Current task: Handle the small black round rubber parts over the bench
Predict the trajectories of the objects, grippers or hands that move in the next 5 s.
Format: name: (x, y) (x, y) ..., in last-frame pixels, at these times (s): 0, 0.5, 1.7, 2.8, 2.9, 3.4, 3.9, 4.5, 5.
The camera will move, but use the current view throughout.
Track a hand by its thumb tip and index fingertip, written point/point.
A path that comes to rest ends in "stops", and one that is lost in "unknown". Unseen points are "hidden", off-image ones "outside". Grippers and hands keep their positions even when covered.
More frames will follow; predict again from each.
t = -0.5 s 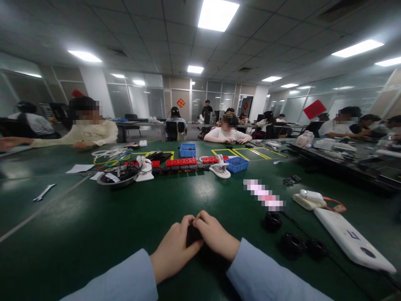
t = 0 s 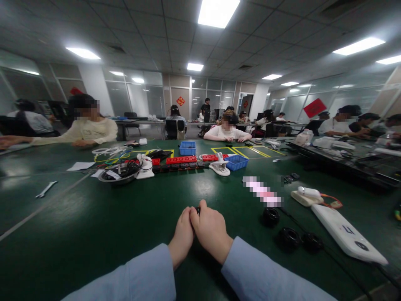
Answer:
black round rubber part: (197, 212) (192, 243) (200, 223) (193, 215) (196, 215) (196, 237) (197, 234) (195, 218) (196, 237)
right hand: (193, 208)/(198, 211) (183, 250)/(190, 235) (195, 222)/(202, 219) (190, 226)/(193, 215) (190, 228)/(191, 217) (197, 255)/(187, 234) (195, 254)/(187, 238) (189, 231)/(193, 227) (197, 257)/(189, 238)

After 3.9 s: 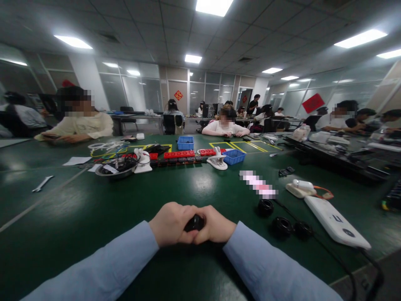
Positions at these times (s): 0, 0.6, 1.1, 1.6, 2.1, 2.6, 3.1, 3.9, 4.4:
black round rubber part: (194, 223) (192, 209) (193, 226) (197, 236) (195, 228) (190, 219) (190, 228) (190, 224) (189, 222)
left hand: (196, 232)/(196, 218) (201, 202)/(185, 211) (188, 242)/(205, 225) (189, 246)/(209, 233) (186, 239)/(201, 226) (199, 222)/(185, 214) (182, 238)/(199, 225) (190, 236)/(191, 220) (201, 232)/(183, 220)
right hand: (192, 242)/(185, 228) (187, 221)/(191, 218) (194, 245)/(186, 227) (203, 260)/(189, 243) (191, 250)/(186, 229) (182, 236)/(191, 223) (192, 247)/(185, 228) (188, 246)/(188, 225) (184, 244)/(193, 224)

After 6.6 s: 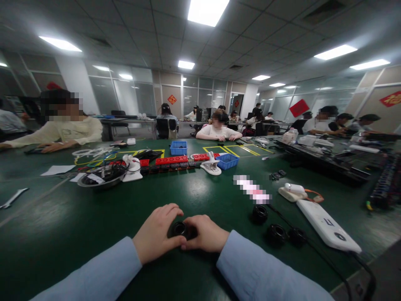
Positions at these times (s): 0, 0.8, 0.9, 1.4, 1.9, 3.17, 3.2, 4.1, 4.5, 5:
black round rubber part: (182, 230) (185, 245) (184, 243) (182, 234) (186, 238) (182, 232) (182, 232) (183, 259) (183, 250) (182, 234)
left hand: (186, 238)/(183, 217) (177, 257)/(191, 240) (179, 256)/(187, 239) (186, 242)/(174, 232) (184, 238)/(188, 227) (184, 241)/(176, 229) (184, 240)/(176, 229) (170, 271)/(197, 254) (176, 265)/(188, 243) (184, 243)/(179, 232)
right hand: (181, 251)/(183, 234) (188, 267)/(185, 246) (186, 267)/(185, 244) (178, 259)/(187, 237) (186, 259)/(182, 242) (178, 256)/(188, 236) (178, 256)/(187, 235) (191, 278)/(181, 256) (186, 274)/(179, 250) (178, 257)/(185, 236)

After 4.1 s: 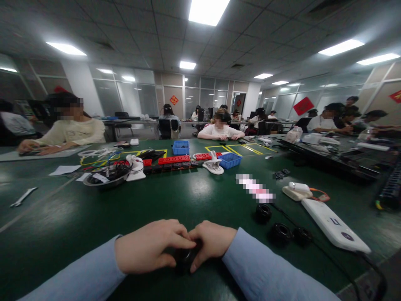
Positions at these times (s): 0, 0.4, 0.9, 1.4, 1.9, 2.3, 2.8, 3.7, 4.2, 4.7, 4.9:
black round rubber part: (186, 257) (186, 248) (185, 233) (188, 234) (188, 239) (187, 243) (186, 234) (189, 250) (186, 242) (183, 230) (184, 231)
left hand: (173, 268)/(200, 252) (179, 262)/(191, 241) (186, 241)/(181, 230) (186, 225)/(171, 225) (180, 244)/(193, 229) (181, 253)/(196, 235) (189, 241)/(184, 231) (178, 264)/(197, 244) (185, 258)/(186, 237) (188, 240)/(178, 227) (190, 240)/(180, 222)
right hand: (193, 275)/(183, 254) (189, 271)/(181, 248) (181, 255)/(187, 235) (183, 254)/(185, 232) (189, 261)/(183, 240) (189, 265)/(187, 242) (183, 257)/(189, 235) (193, 271)/(187, 251) (188, 268)/(187, 244) (178, 256)/(190, 236) (181, 255)/(188, 233)

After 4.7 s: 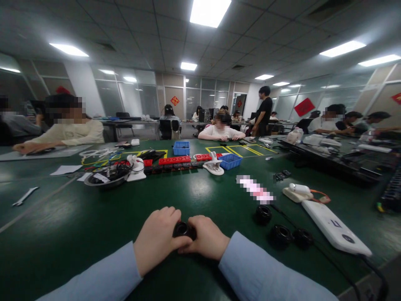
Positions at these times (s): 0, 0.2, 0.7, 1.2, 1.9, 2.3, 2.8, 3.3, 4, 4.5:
black round rubber part: (183, 231) (184, 232) (185, 250) (184, 245) (185, 234) (186, 252) (185, 248) (184, 235) (181, 241) (164, 231)
left hand: (188, 240)/(178, 227) (190, 241)/(180, 222) (176, 265)/(197, 246) (180, 267)/(187, 240) (191, 239)/(178, 223) (174, 266)/(194, 250) (178, 267)/(189, 245) (191, 240)/(175, 231) (167, 253)/(188, 235) (154, 239)/(171, 223)
right hand: (178, 256)/(190, 236) (180, 256)/(188, 234) (190, 276)/(182, 248) (184, 275)/(181, 244) (181, 259)/(187, 237) (190, 277)/(180, 250) (187, 277)/(180, 250) (176, 263)/(188, 242) (178, 263)/(177, 239) (160, 250)/(159, 227)

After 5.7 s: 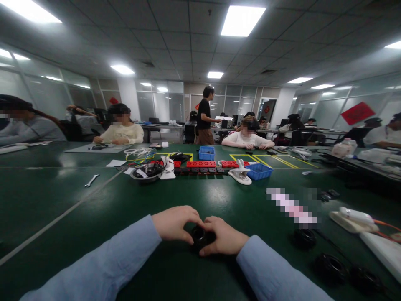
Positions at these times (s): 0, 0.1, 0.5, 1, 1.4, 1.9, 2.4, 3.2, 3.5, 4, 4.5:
black round rubber part: (201, 237) (202, 236) (201, 231) (205, 229) (205, 234) (205, 234) (207, 229) (208, 240) (209, 240) (208, 235) (208, 233)
left hand: (193, 244)/(207, 231) (196, 244)/(206, 230) (202, 244)/(196, 226) (212, 237)/(198, 220) (199, 244)/(212, 228) (202, 245)/(208, 225) (211, 240)/(200, 224) (202, 249)/(217, 235) (207, 252)/(213, 235) (211, 247)/(202, 232) (214, 241)/(200, 228)
right hand: (202, 259)/(198, 238) (202, 259)/(198, 240) (199, 252)/(202, 238) (202, 245)/(206, 239) (206, 254)/(203, 237) (206, 256)/(202, 239) (204, 248)/(207, 238) (211, 262)/(204, 246) (210, 260)/(204, 246) (205, 259)/(207, 239) (204, 256)/(209, 237)

